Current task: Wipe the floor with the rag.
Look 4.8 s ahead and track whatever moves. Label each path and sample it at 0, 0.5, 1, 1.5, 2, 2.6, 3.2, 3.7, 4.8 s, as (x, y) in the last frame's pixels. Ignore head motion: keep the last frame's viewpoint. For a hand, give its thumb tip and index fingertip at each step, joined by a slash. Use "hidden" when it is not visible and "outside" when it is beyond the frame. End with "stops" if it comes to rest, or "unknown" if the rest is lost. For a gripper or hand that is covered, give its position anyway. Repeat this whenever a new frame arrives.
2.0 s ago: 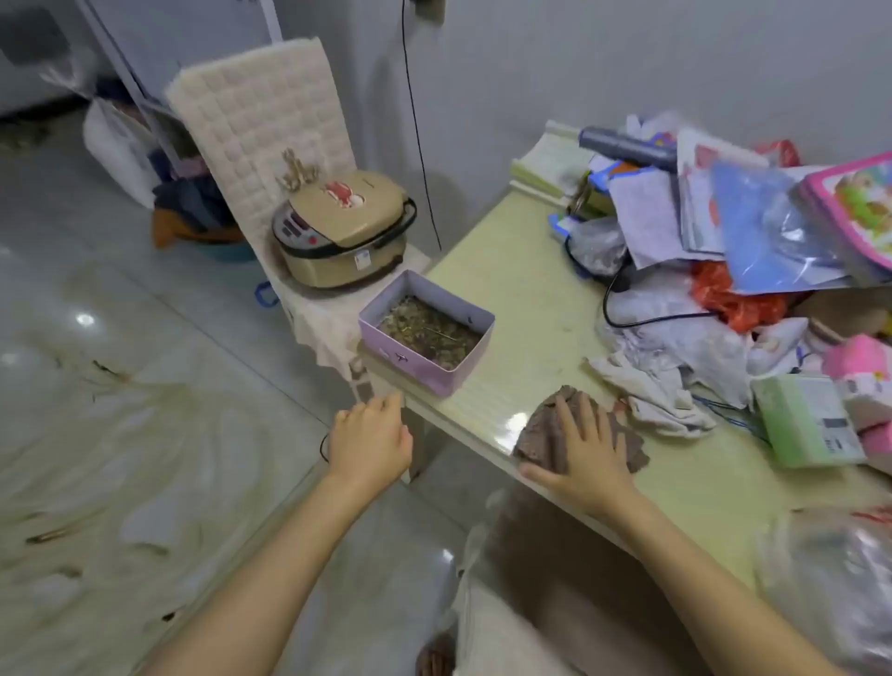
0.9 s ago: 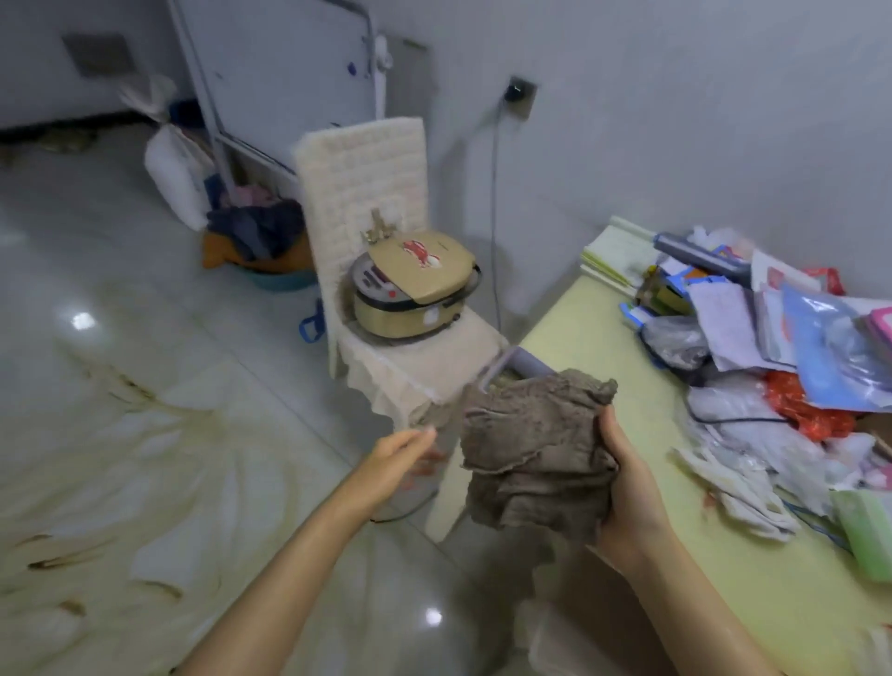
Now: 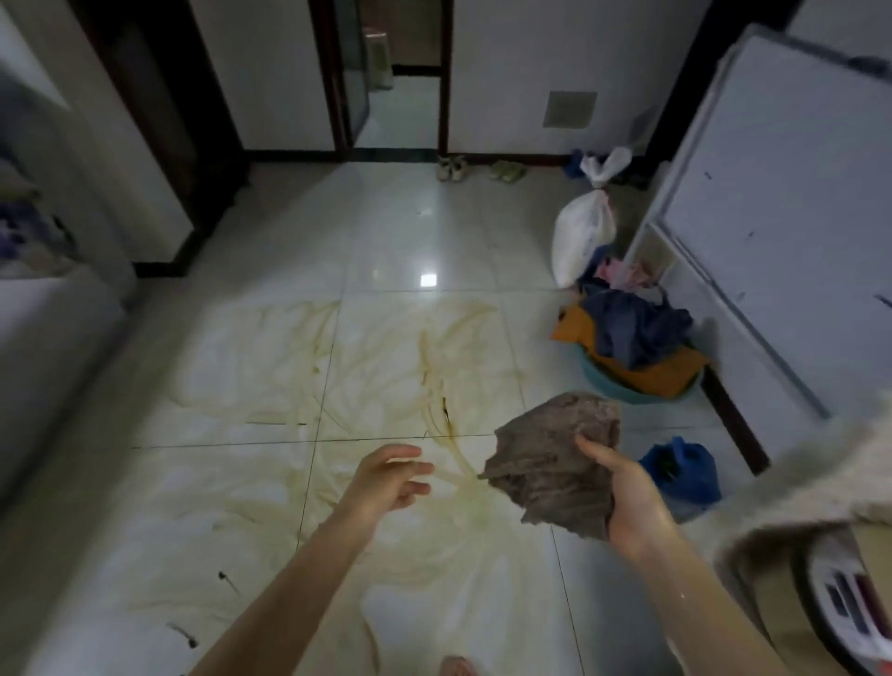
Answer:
brown cloth rag: (557, 463) (506, 276) (500, 219) (481, 267) (476, 304) (444, 303) (435, 298) (484, 307) (483, 299)
left hand: (420, 469)/(422, 457) (387, 293)/(393, 295) (407, 222)/(410, 227) (411, 269)/(407, 270) (420, 306)/(405, 296) stops
right hand: (570, 436)/(557, 447) (515, 260)/(503, 264) (502, 208)/(496, 215) (481, 257)/(480, 266) (463, 306)/(473, 302) (431, 307)/(435, 299) (425, 300)/(427, 293) (473, 306)/(481, 303) (468, 296)/(480, 296)

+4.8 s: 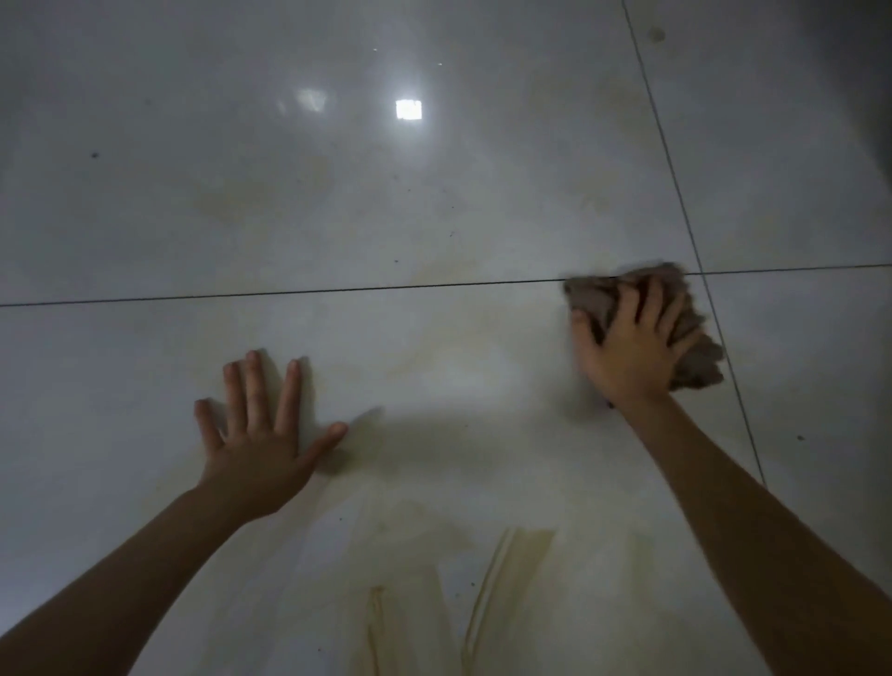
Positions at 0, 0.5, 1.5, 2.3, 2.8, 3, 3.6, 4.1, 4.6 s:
brown cloth rag: (644, 329) (419, 342) (99, 475) (24, 337) outside (13, 428) (236, 407) (369, 491) (290, 439)
left hand: (338, 427)/(290, 356) (166, 491)/(134, 431) outside outside outside outside outside (0, 628)/outside (59, 595)/(12, 538)
right hand: (575, 314)/(618, 294) (374, 375)/(362, 335) (48, 551)/(9, 496) (1, 374)/outside outside outside (170, 425)/(207, 375) (328, 522)/(342, 460) (261, 464)/(258, 422)

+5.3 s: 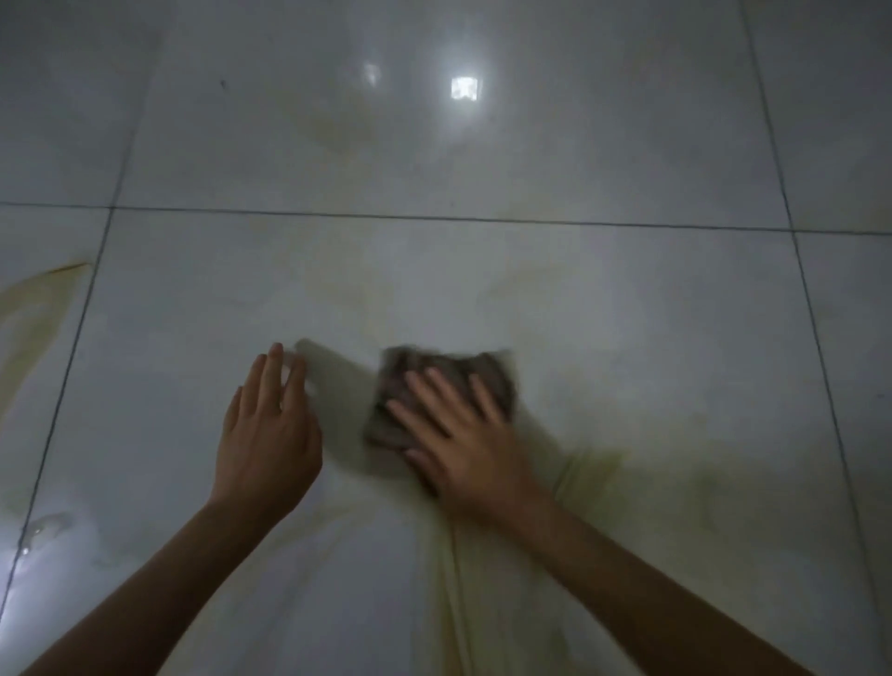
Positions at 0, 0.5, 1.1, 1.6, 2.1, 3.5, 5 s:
brown cloth rag: (439, 410) (574, 423) (826, 484) (648, 394) (453, 295) (104, 306) outside
left hand: (307, 417)/(293, 360) (390, 418)/(359, 375) (398, 417)/(362, 383) (379, 411)/(360, 385) (278, 422)/(262, 374) outside outside
right hand: (411, 440)/(402, 397) (514, 438)/(535, 396) (762, 444)/(800, 431) (635, 417)/(626, 383) (397, 308)/(420, 274) (61, 346)/(67, 293) outside

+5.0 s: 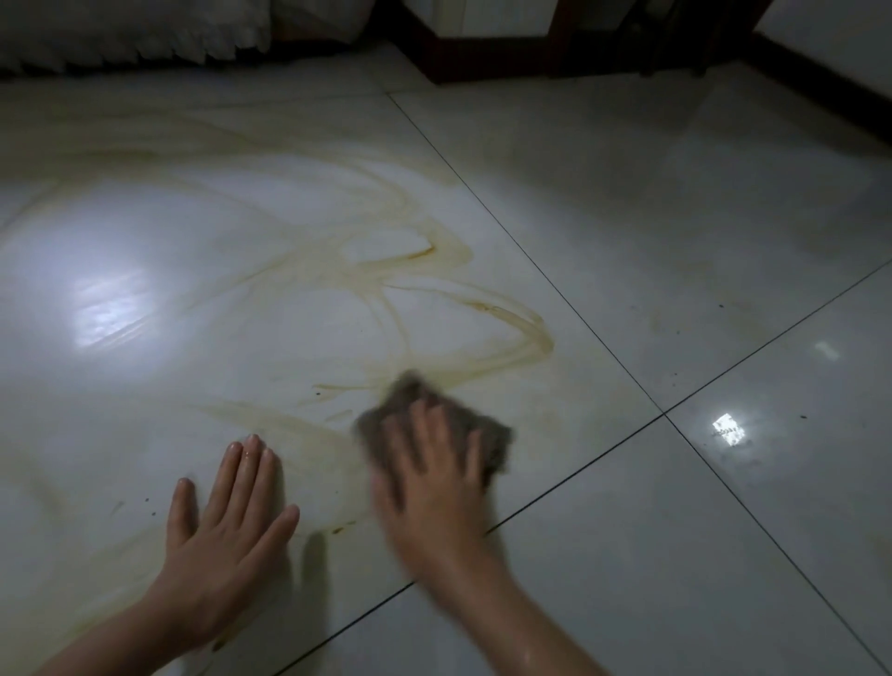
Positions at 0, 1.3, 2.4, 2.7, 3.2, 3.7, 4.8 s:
brown cloth rag: (432, 439) (505, 433) (521, 355) (544, 300) (518, 297) (377, 319) (319, 262)
left hand: (273, 519)/(266, 449) (293, 511)/(269, 441) (301, 301)/(292, 287) (306, 317)/(282, 314) (295, 313)/(291, 296) (295, 321)/(293, 308) (216, 297)/(200, 274)
right hand: (378, 471)/(395, 419) (456, 445)/(479, 404) (474, 357)/(511, 327) (510, 301)/(539, 282) (496, 311)/(513, 282) (366, 334)/(355, 302) (272, 269)/(291, 245)

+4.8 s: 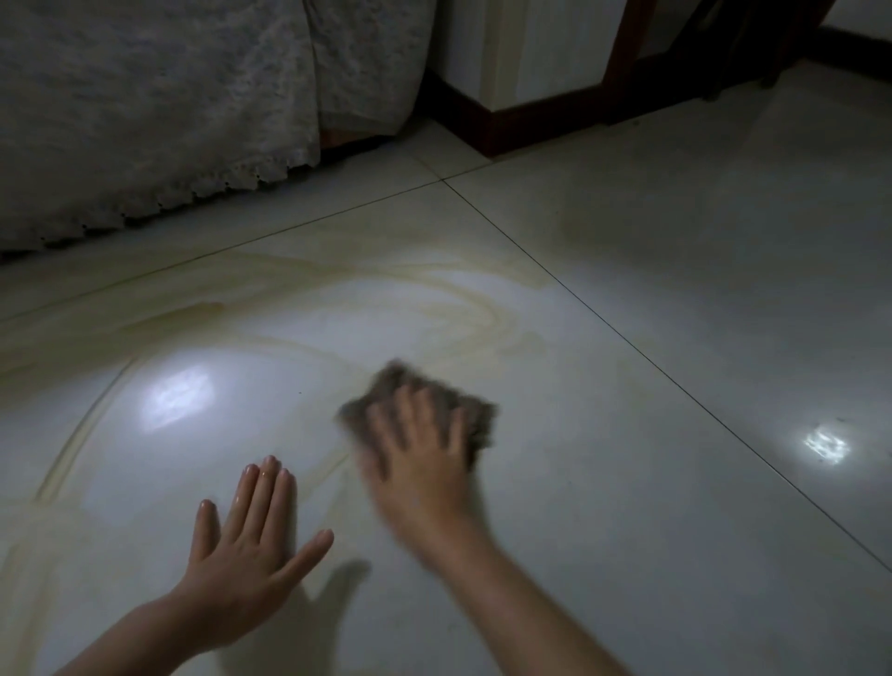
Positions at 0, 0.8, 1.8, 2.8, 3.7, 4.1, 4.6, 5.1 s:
brown cloth rag: (417, 421) (343, 434) outside (672, 522) (626, 516) (629, 489) (513, 434) (431, 321)
left hand: (322, 539)/(287, 467) (292, 525)/(282, 465) (217, 653)/(216, 541) (281, 669)/(268, 562) (223, 527)/(218, 446) (258, 382)/(263, 336) (337, 279)/(341, 248) (348, 265)/(347, 231)
right hand: (367, 446)/(380, 402) (325, 468)/(306, 432) outside (622, 503)/(635, 456) (570, 512)/(582, 456) (566, 470)/(596, 427) (472, 394)/(532, 393) (376, 317)/(419, 297)

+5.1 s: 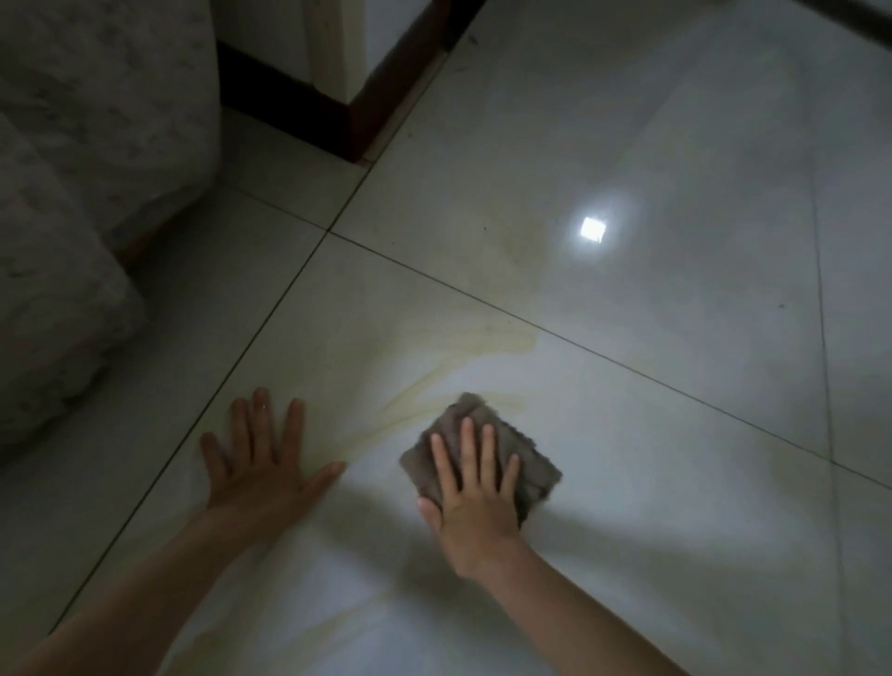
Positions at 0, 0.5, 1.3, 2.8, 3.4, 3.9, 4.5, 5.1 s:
brown cloth rag: (479, 463) (464, 402) (401, 335) (152, 374) (129, 383) (93, 423) (99, 563) (199, 471)
left hand: (341, 457)/(285, 398) (334, 454)/(284, 396) (185, 477)/(160, 414) (158, 488)/(121, 455) (157, 487)/(122, 453) (151, 486)/(114, 443) outside outside
right hand: (415, 492)/(436, 432) (415, 426)/(420, 382) (376, 342)/(354, 311) (131, 409)/(112, 393) (112, 413)/(116, 401) (70, 453)/(80, 446) (115, 599)/(67, 582) (211, 512)/(171, 489)

